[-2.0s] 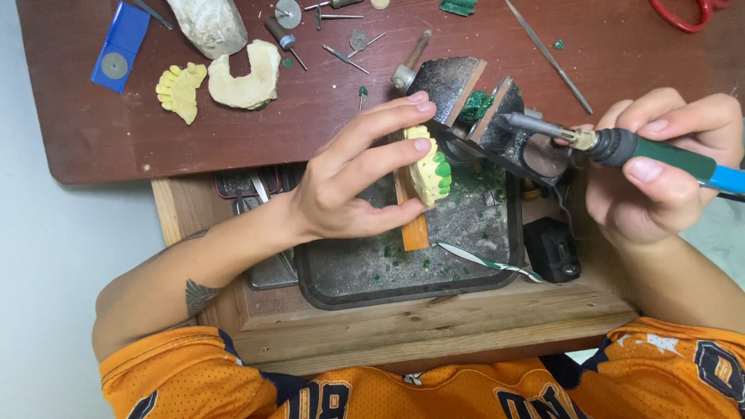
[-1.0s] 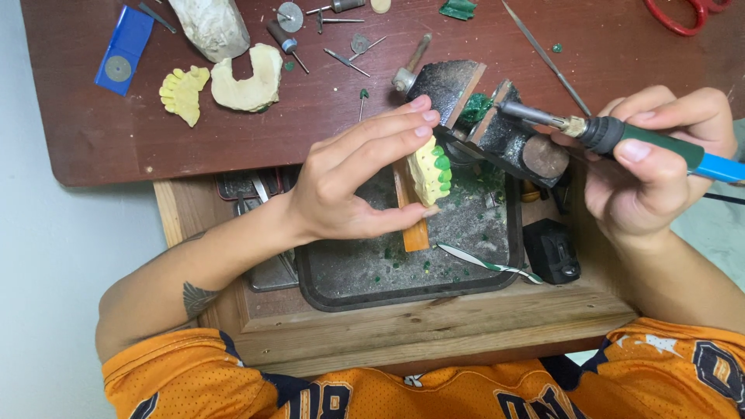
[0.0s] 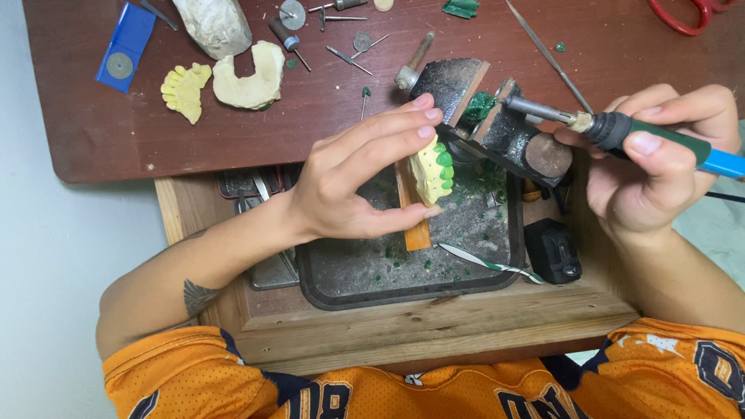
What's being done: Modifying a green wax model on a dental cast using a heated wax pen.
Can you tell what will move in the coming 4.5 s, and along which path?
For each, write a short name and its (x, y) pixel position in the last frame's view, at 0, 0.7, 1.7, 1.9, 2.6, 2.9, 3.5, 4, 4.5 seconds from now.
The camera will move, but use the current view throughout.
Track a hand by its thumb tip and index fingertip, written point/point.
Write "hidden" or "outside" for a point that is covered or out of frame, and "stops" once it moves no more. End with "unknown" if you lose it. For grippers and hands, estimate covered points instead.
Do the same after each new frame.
heated wax pen with green and blue handle: (630, 134) (601, 181) (600, 184) (597, 187) (598, 185) (596, 182) (600, 182) (631, 147) (629, 137)
right hand: (645, 134)/(665, 112) (585, 195)/(615, 164) (579, 199)/(611, 169) (575, 201)/(609, 169) (575, 199)/(607, 169) (573, 196)/(608, 165) (580, 197)/(613, 166) (638, 155)/(661, 132) (640, 142)/(662, 125)

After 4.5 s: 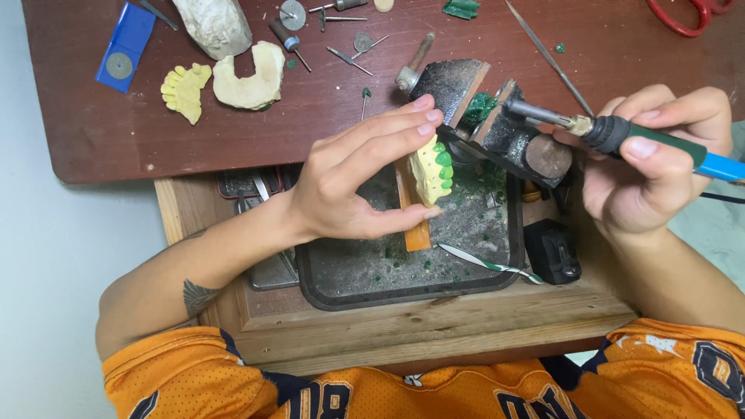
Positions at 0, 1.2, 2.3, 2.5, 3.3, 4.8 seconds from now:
heated wax pen with green and blue handle: (629, 137) (627, 136) (599, 184) stops
right hand: (640, 142)/(662, 125) (641, 139)/(666, 121) (580, 199)/(615, 168) (580, 199)/(612, 168) (578, 197)/(611, 167) (573, 200)/(607, 169)

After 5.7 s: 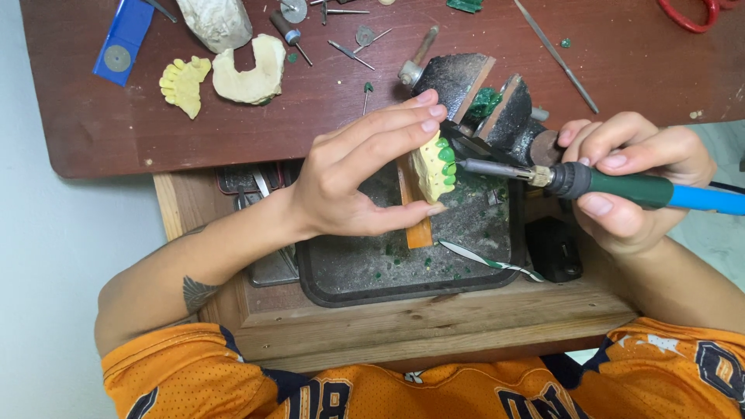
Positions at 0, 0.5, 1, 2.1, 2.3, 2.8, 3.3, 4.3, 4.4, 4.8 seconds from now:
yellow dental cast with green wax teeth: (435, 166) (435, 167) (433, 170) (433, 179) (440, 176) (449, 181) (450, 181) (447, 175) stops
heated wax pen with green and blue handle: (605, 183) (606, 182) (628, 172) (645, 145) (642, 142) (641, 142) (640, 142) (617, 181) stops
left hand: (438, 198)/(437, 129) (438, 198)/(437, 129) (435, 199)/(436, 136) (422, 200)/(410, 171) (426, 198)/(438, 166) (430, 193)/(441, 168) (433, 193)/(445, 173) (429, 189)/(438, 161) stops
right hand: (582, 197)/(622, 166) (582, 196)/(619, 165) (620, 185)/(652, 149) (652, 152)/(679, 128) (652, 150)/(675, 127) (651, 153)/(673, 124) (651, 152)/(671, 127) (600, 197)/(633, 164) stops

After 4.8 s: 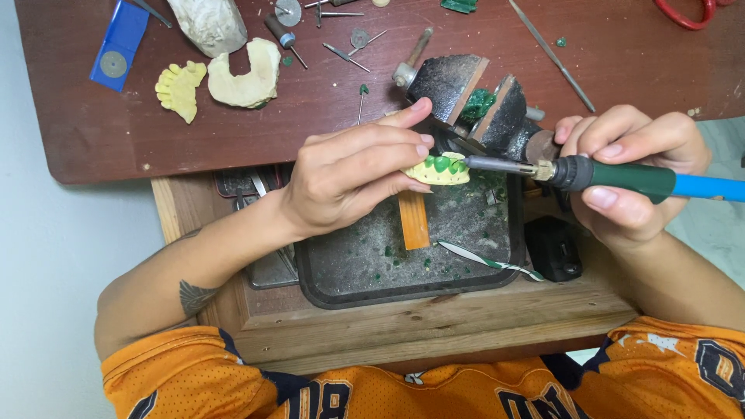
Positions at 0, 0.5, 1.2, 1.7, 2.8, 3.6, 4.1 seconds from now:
heated wax pen with green and blue handle: (607, 175) (605, 175) (605, 176) (605, 175) (602, 174) (626, 143) (623, 140)
right hand: (591, 191)/(622, 157) (589, 191)/(619, 157) (588, 193)/(620, 159) (588, 192)/(618, 158) (586, 190)/(616, 156) (635, 150)/(658, 123) (635, 150)/(656, 124)

